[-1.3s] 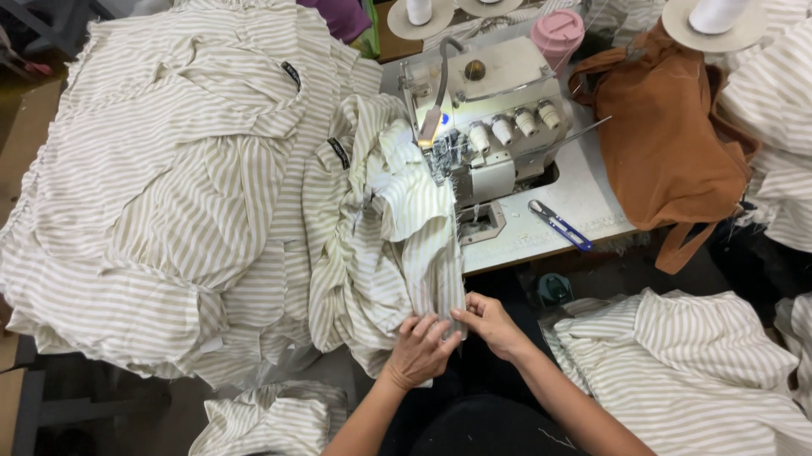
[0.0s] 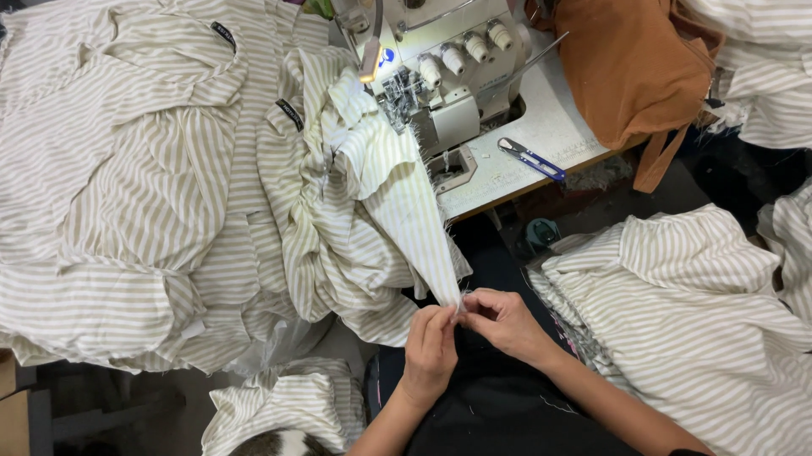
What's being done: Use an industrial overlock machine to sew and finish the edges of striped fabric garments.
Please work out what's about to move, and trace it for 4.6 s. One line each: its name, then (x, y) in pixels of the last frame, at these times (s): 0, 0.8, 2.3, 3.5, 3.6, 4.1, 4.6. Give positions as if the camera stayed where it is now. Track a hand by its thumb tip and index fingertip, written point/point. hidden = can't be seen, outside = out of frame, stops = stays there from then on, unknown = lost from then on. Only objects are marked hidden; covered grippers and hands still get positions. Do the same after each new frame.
beige and white striped garment: (364, 205) (364, 200) (363, 210) (352, 197) (351, 193) (334, 183) (367, 151)
left hand: (452, 317)/(452, 307) (456, 314)/(461, 312) (443, 328)/(467, 325) (416, 191)/(424, 189) (416, 192)/(424, 189) (402, 166)/(407, 170) (354, 156)/(367, 152)
right hand: (459, 316)/(476, 324) (468, 311)/(454, 300) (455, 213)/(449, 217) (443, 216)/(432, 216) (444, 212)/(432, 208) (421, 177)/(415, 177) (410, 154)/(408, 153)

